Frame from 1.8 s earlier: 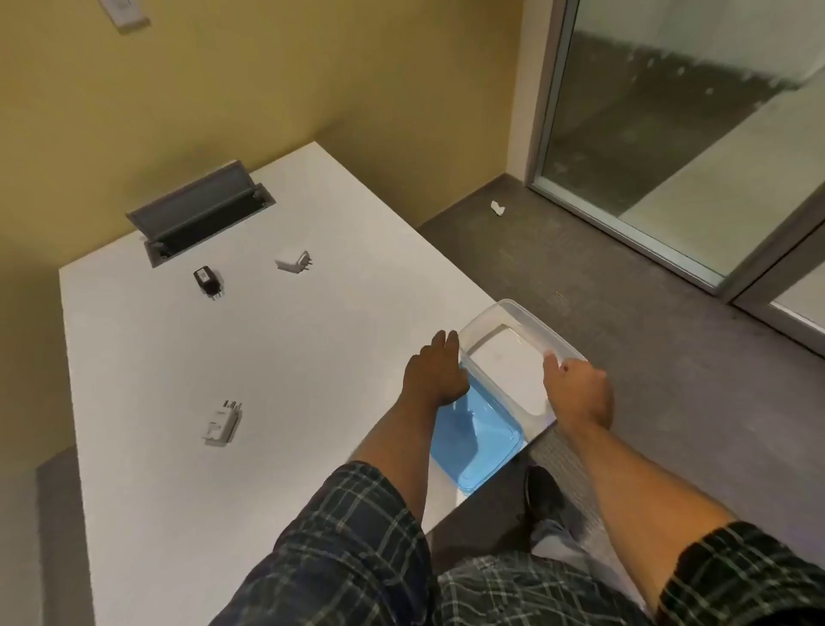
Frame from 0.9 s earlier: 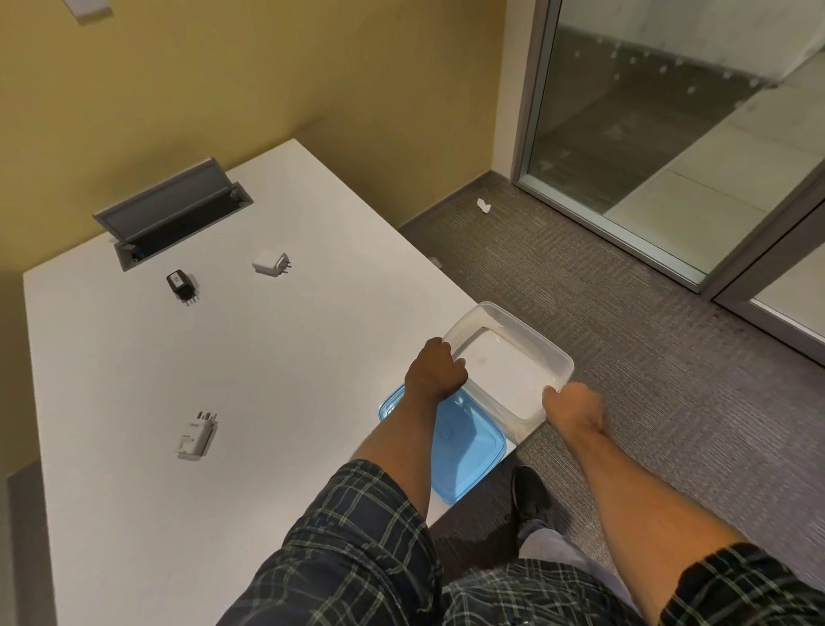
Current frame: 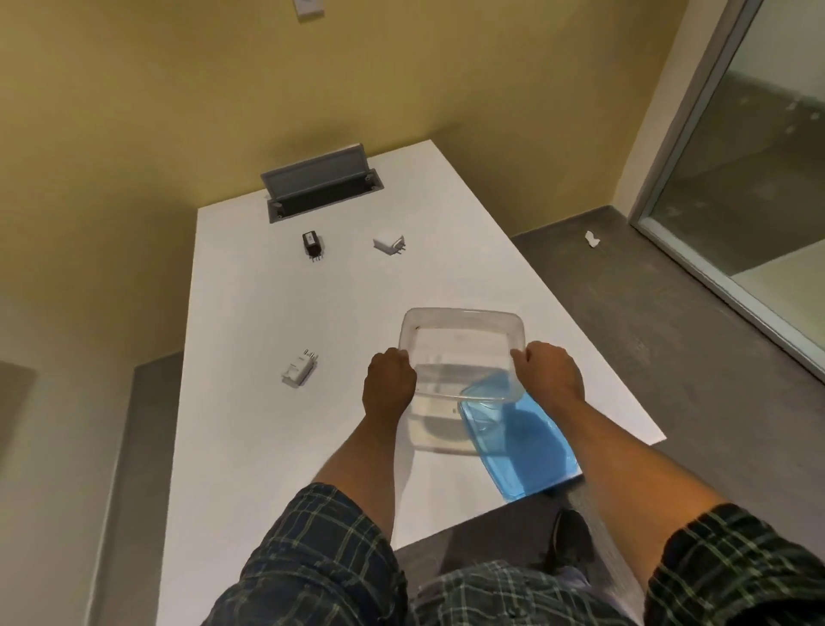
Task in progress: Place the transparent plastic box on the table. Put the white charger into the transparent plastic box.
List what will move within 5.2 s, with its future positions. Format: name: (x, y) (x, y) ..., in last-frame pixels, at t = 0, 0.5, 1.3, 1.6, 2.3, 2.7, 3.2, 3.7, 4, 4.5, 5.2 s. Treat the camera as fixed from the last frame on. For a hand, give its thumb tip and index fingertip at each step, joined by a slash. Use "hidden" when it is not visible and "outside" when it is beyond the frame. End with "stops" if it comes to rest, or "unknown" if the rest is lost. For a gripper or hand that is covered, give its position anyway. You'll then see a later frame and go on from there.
transparent plastic box: (462, 355) (395, 392) (384, 418) (388, 422) (391, 428) (384, 426) stops
small white charger: (299, 368) (299, 368) (299, 368) (299, 368) (299, 368) (299, 368) (299, 368) (298, 365) (298, 362) (297, 358) (359, 416)
left hand: (396, 356)/(400, 366) (333, 413)/(339, 417) (326, 442)/(332, 455) (329, 451)/(334, 461) (313, 428)/(319, 443) (291, 418)/(277, 413) (297, 422)/(276, 408) (294, 411)/(278, 399) (302, 415)/(278, 400) (307, 417)/(280, 400) (322, 446)/(299, 425)
right hand: (520, 348)/(527, 367) (445, 371)/(460, 389) (433, 388)/(447, 404) (436, 393)/(450, 407) (418, 376)/(441, 377) (374, 367)/(380, 369) (315, 372)/(310, 363) (298, 376)/(277, 364) (306, 376)/(296, 373) (294, 374)/(297, 349) (353, 430)/(355, 410)

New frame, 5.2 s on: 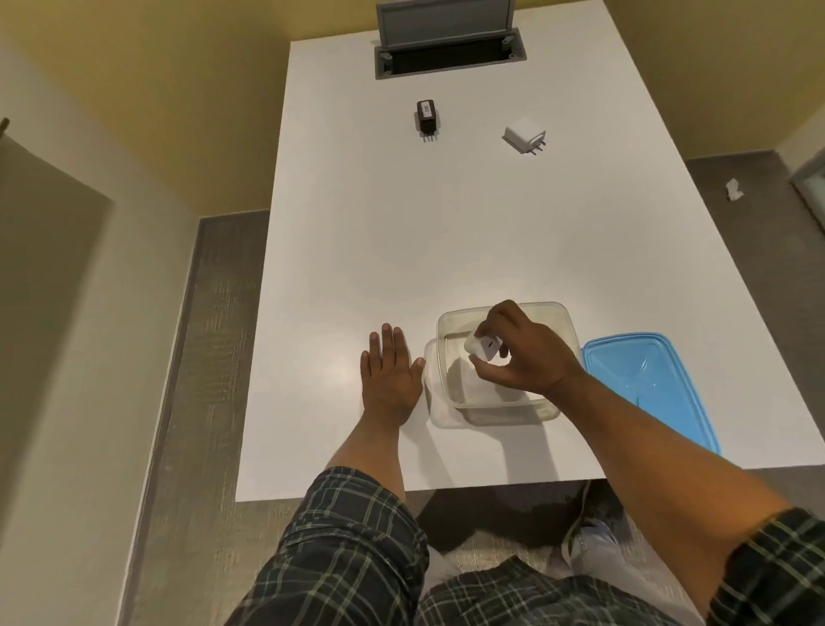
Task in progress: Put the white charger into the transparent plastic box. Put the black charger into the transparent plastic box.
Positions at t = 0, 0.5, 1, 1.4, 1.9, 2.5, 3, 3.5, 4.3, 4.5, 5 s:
small white charger: (483, 346) (473, 358) (465, 363) (457, 367) (456, 367) (462, 375) stops
left hand: (416, 360)/(394, 331) (418, 358)/(395, 329) (417, 359)/(394, 330) (417, 359)/(394, 330) (417, 358)/(395, 329) (418, 358)/(394, 329) (417, 358)/(394, 331) (415, 347)/(399, 332) (409, 283)/(395, 261) (409, 268)/(397, 247) (409, 229)/(394, 208)
right hand: (475, 360)/(481, 337) (470, 366)/(485, 346) (459, 384)/(480, 349) (464, 355)/(479, 359) (476, 381)/(479, 351) (505, 391)/(475, 349) (498, 382)/(481, 352) (478, 323)/(481, 324) (462, 254)/(465, 221) (452, 240)/(452, 207) (440, 175)/(446, 161)

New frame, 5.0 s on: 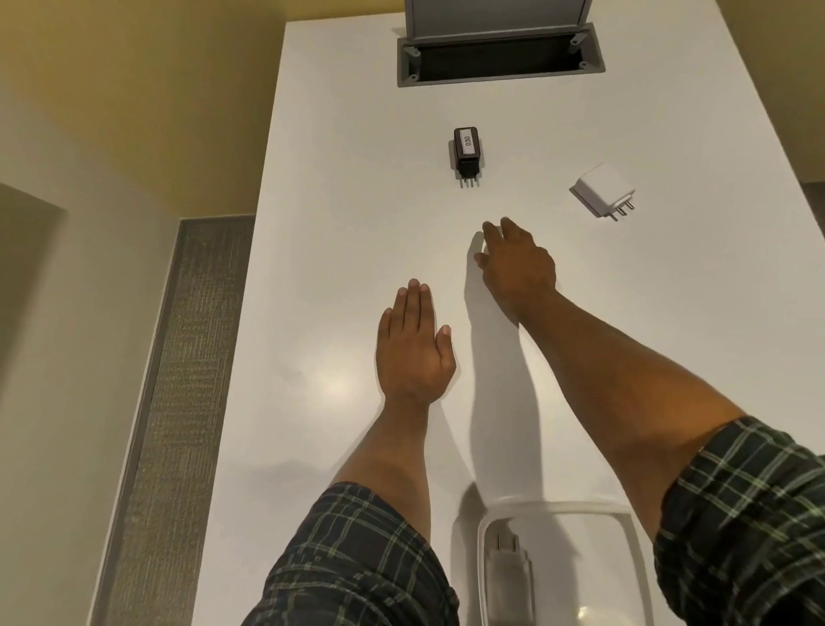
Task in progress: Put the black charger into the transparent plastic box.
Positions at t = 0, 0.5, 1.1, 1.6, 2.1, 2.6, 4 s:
black charger: (467, 152) (467, 152) (468, 155) (485, 210) (540, 285) (570, 425) (558, 591)
left hand: (437, 327)/(417, 291) (439, 307)/(418, 270) (438, 307)/(419, 270) (437, 308)/(418, 274) (424, 341)/(415, 305) (426, 527)/(401, 482) (450, 577)/(414, 515)
right hand: (485, 252)/(494, 228) (448, 226)/(464, 153) (449, 216)/(465, 180) (496, 224)/(479, 210) (552, 307)/(542, 312) (591, 429)/(553, 431) outside/(541, 601)

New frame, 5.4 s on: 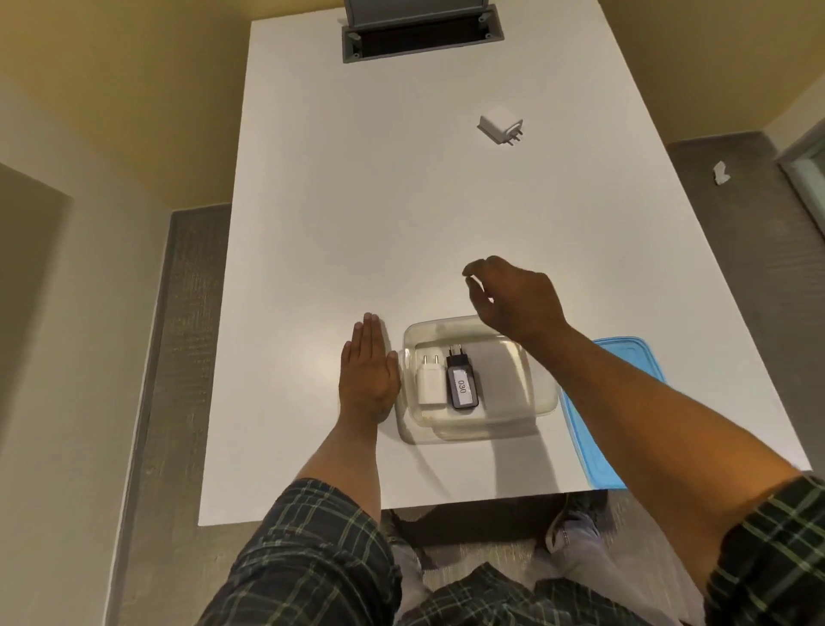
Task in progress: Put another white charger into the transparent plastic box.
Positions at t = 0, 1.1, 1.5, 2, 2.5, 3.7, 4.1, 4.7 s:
large white charger: (500, 125) (500, 125) (498, 109) (496, 123) (462, 155) (460, 336) (498, 374) (497, 384)
left hand: (388, 354)/(372, 322) (398, 248)/(390, 221) (397, 249)/(390, 221) (397, 248)/(389, 220) (397, 250)/(389, 227) (385, 372)/(368, 340) (397, 385)/(372, 355) (398, 387)/(373, 355)
right hand: (475, 283)/(470, 273) (502, 159)/(500, 139) (490, 128)/(495, 109) (503, 138)/(495, 117) (461, 175)/(463, 137) (478, 359)/(446, 318) (528, 366)/(492, 366) (517, 372)/(477, 384)

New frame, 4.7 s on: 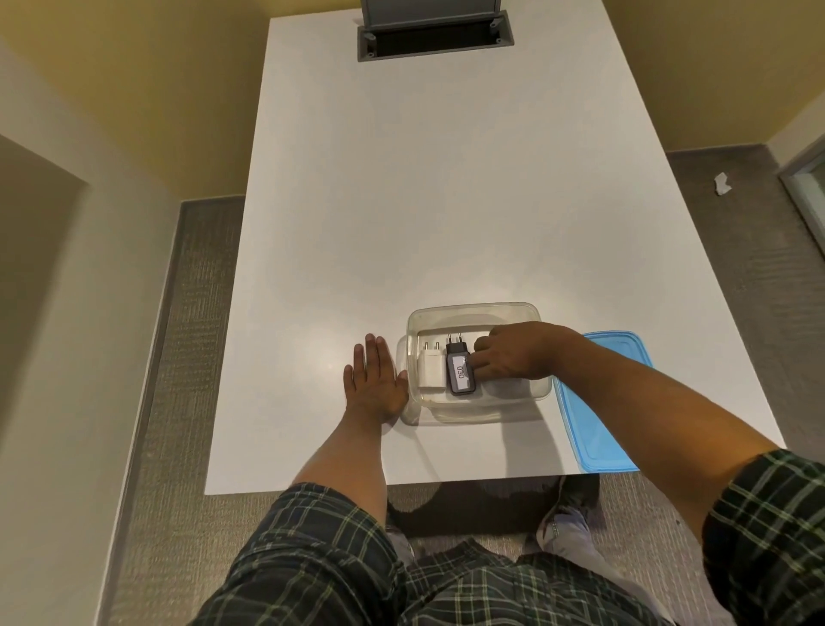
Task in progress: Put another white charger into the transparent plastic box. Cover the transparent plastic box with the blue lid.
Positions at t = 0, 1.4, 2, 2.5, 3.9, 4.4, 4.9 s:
blue plastic lid: (603, 404) (603, 404) (603, 404) (609, 405) (526, 287) (465, 300) (463, 324)
left hand: (400, 371)/(377, 340) (386, 370)/(383, 345) (436, 325)/(436, 332) (553, 375)/(569, 369) (521, 259)/(524, 275) (423, 328)/(430, 317) (422, 346)/(414, 330)
right hand: (514, 360)/(476, 370) (487, 380)/(476, 339) (541, 332)/(546, 329) (657, 372)/(655, 363) (595, 316)/(586, 310) (537, 321)/(557, 286) (531, 331)/(538, 320)

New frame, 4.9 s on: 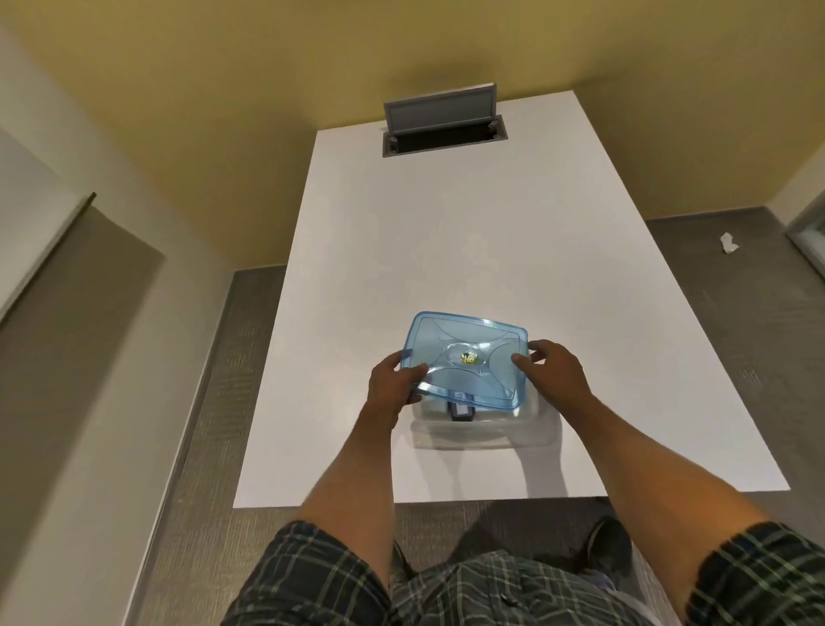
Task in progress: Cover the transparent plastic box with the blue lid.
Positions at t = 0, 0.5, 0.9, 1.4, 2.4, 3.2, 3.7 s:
blue plastic lid: (465, 360) (464, 372) (468, 371) (469, 369) (476, 374) stops
left hand: (423, 370)/(418, 357) (408, 370)/(406, 396) (413, 375)/(408, 398) (413, 374)/(410, 396) (432, 379)/(418, 364) (439, 395)/(418, 343) (445, 423)/(423, 342)
right hand: (517, 357)/(526, 351) (512, 356)/(522, 344) (505, 359)/(523, 338) (507, 358)/(527, 327) (516, 377)/(533, 349) (522, 406)/(528, 338) (514, 342)/(520, 342)

